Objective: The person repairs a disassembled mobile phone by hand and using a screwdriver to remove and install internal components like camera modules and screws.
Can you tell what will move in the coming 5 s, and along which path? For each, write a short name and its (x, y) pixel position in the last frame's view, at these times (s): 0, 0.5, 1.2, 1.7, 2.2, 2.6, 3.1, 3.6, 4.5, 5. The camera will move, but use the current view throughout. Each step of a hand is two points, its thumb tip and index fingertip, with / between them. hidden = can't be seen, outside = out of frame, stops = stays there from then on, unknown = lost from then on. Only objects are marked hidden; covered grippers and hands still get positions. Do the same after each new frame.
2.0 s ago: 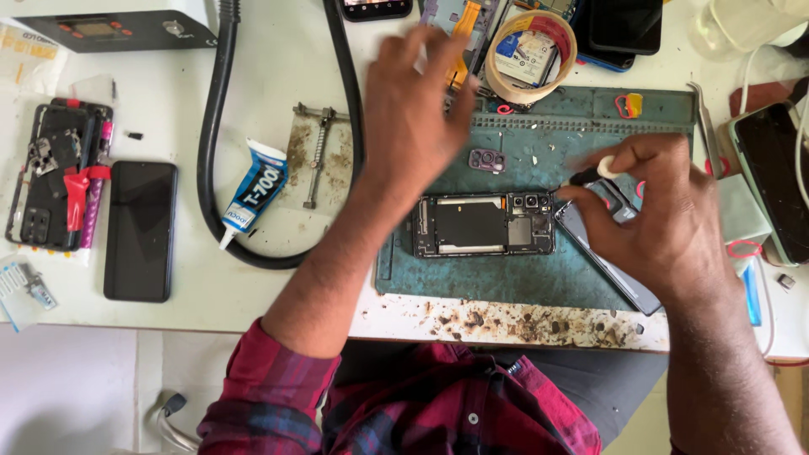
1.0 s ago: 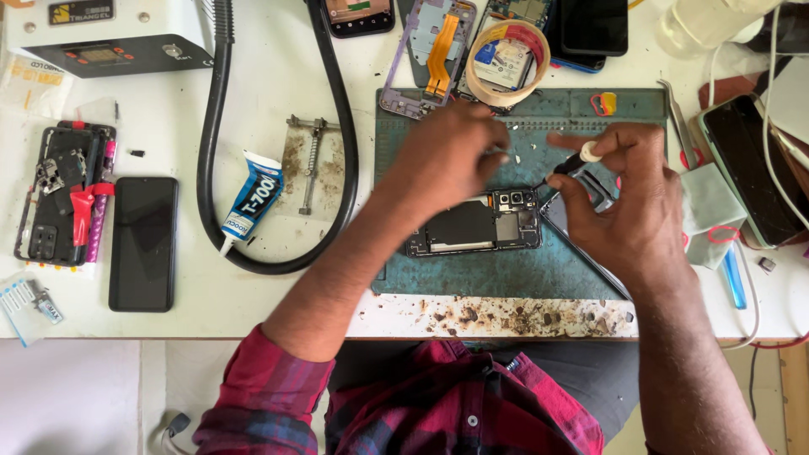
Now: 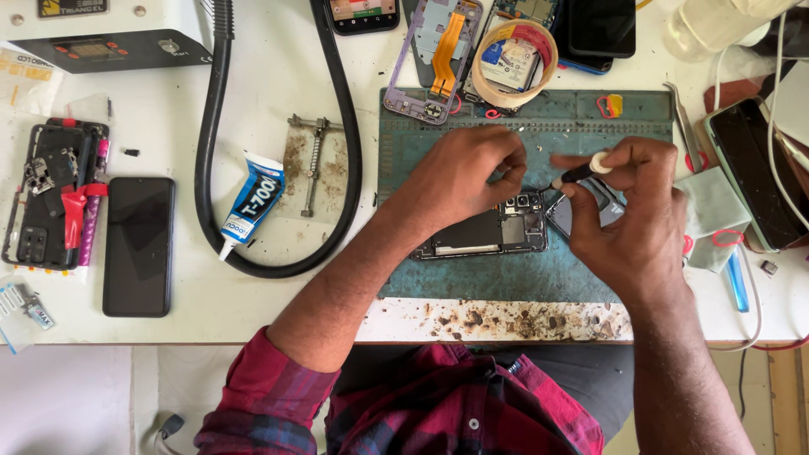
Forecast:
black and cream precision screwdriver: (579, 172) (584, 172) (593, 175) (645, 168) (628, 172) (622, 175) (626, 180) (630, 205) (587, 235) (566, 247)
left hand: (513, 176)/(511, 168) (514, 171)/(517, 164) (524, 166)/(522, 146) (522, 164)/(523, 151) (527, 168)/(525, 152) (526, 170)/(525, 154) (536, 187)/(535, 173) (542, 220)/(541, 206) (512, 242)/(539, 238) (499, 247)/(531, 235)
right hand: (560, 182)/(616, 163) (563, 178)/(622, 160) (569, 184)/(631, 165) (630, 159)/(755, 134) (617, 165)/(700, 165) (607, 164)/(683, 174) (605, 177)/(692, 178) (609, 206)/(689, 204) (564, 241)/(628, 226) (544, 249)/(600, 243)

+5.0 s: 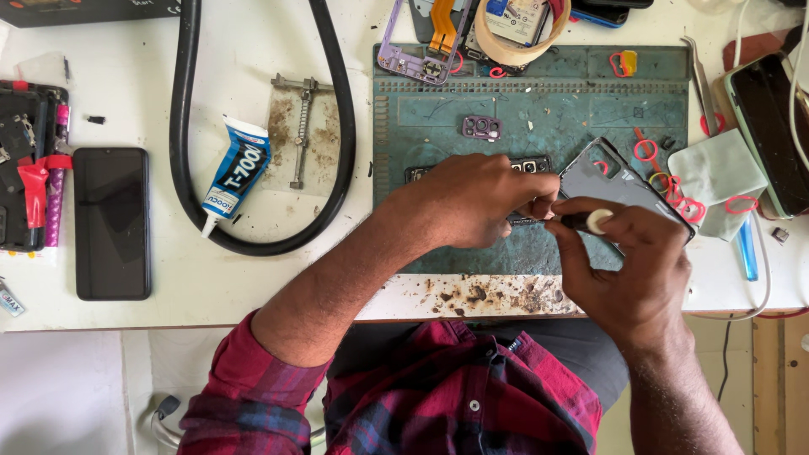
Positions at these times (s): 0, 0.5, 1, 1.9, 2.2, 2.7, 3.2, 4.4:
black and cream precision screwdriver: (579, 221) (590, 215) (596, 222) (583, 217) (582, 220) (585, 224) (581, 216) (600, 174)
left hand: (503, 221)/(539, 207) (528, 187)/(537, 174) (537, 209)/(541, 155) (537, 214)/(540, 163) (537, 215)/(539, 164) (536, 216)/(538, 165) (536, 216)/(537, 165) (506, 158)/(498, 152)
right hand: (553, 224)/(618, 218) (561, 219)/(633, 203) (564, 225)/(638, 212) (558, 224)/(619, 213) (552, 227)/(617, 212) (559, 230)/(622, 218) (558, 222)/(618, 208) (595, 179)/(649, 164)

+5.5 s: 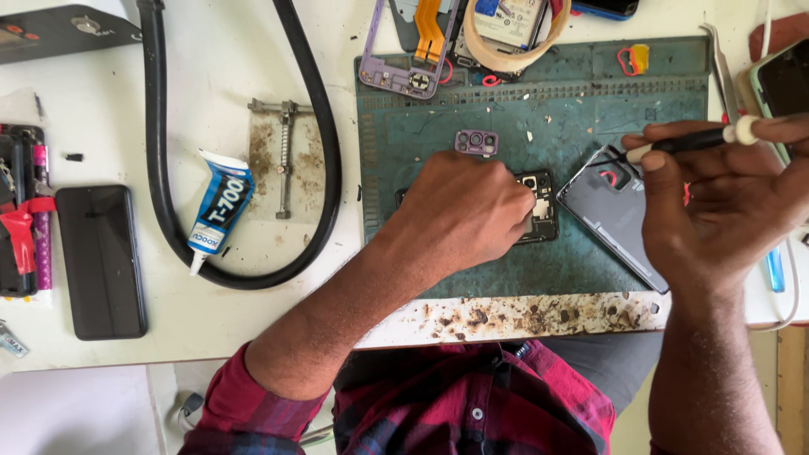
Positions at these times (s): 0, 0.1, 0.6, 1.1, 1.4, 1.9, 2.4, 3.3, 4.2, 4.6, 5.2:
black and cream precision screwdriver: (683, 143) (713, 122) (687, 14) (694, 38) (740, 37) (758, 62) (725, 109) (720, 113) (702, 130) (681, 103) (624, 169)
left hand: (524, 216)/(498, 219) (525, 216)/(498, 222) (515, 217)/(506, 218) (467, 112)/(463, 104) (468, 118)/(461, 108) (527, 139)/(522, 115) (530, 134)/(509, 118) (525, 122)/(503, 120) (534, 128)/(514, 126) (548, 148)/(523, 140) (543, 214)/(546, 177)
right hand: (664, 160)/(765, 119) (689, 136)/(754, 98) (683, 42)/(679, 36) (734, 45)/(715, 35) (782, 49)/(755, 51) (731, 60)/(729, 50) (670, 108)/(673, 104) (675, 101)/(673, 104) (645, 123)/(676, 107) (623, 126)/(658, 102) (600, 177)/(684, 153)

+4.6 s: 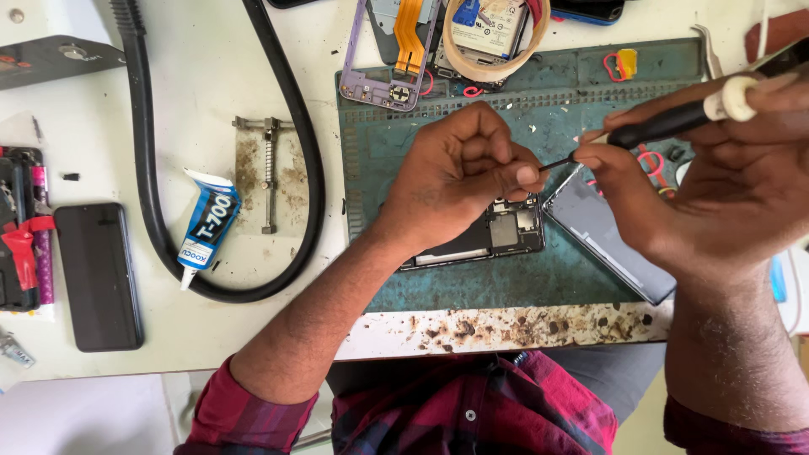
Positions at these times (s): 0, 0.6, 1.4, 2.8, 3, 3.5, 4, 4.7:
black and cream precision screwdriver: (655, 128) (596, 195) (572, 256) (555, 200) (565, 189) (566, 206) (550, 215) (567, 207)
left hand: (527, 168)/(502, 160) (526, 233)/(524, 198) (514, 218)/(518, 190) (483, 159)/(498, 142) (483, 157)/(495, 139) (487, 157)/(494, 135) stops
right hand: (598, 150)/(631, 126) (576, 200)/(651, 184) (546, 232)/(606, 281) (540, 204)/(602, 183) (543, 198)/(621, 170) (545, 207)/(612, 196) (533, 212)/(584, 206) (544, 207)/(612, 200)

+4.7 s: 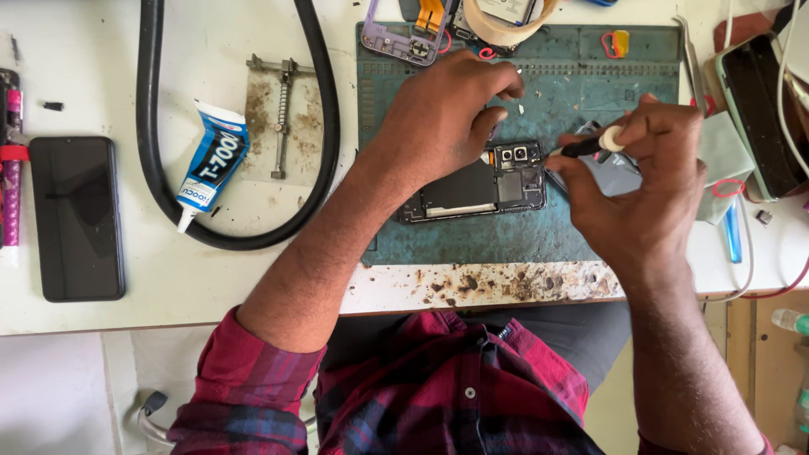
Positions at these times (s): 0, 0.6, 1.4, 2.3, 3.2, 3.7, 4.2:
black and cream precision screwdriver: (583, 148) (580, 144) (574, 145) (623, 174) (614, 132) (614, 75) (616, 57)
small purple camera lens cover: hidden hidden hidden hidden (488, 122) (485, 127) (517, 99)
left hand: (502, 118)/(512, 93) (502, 119)/(514, 94) (501, 122)/(507, 101) (515, 214)/(520, 184) (470, 130)/(484, 103) (469, 125)/(473, 117) (501, 85)/(496, 70)
right hand: (556, 154)/(629, 132) (554, 151)/(626, 122) (544, 152)/(619, 126) (582, 185)/(603, 149) (610, 156)/(603, 111) (612, 94)/(612, 67) (508, 135)/(530, 57)

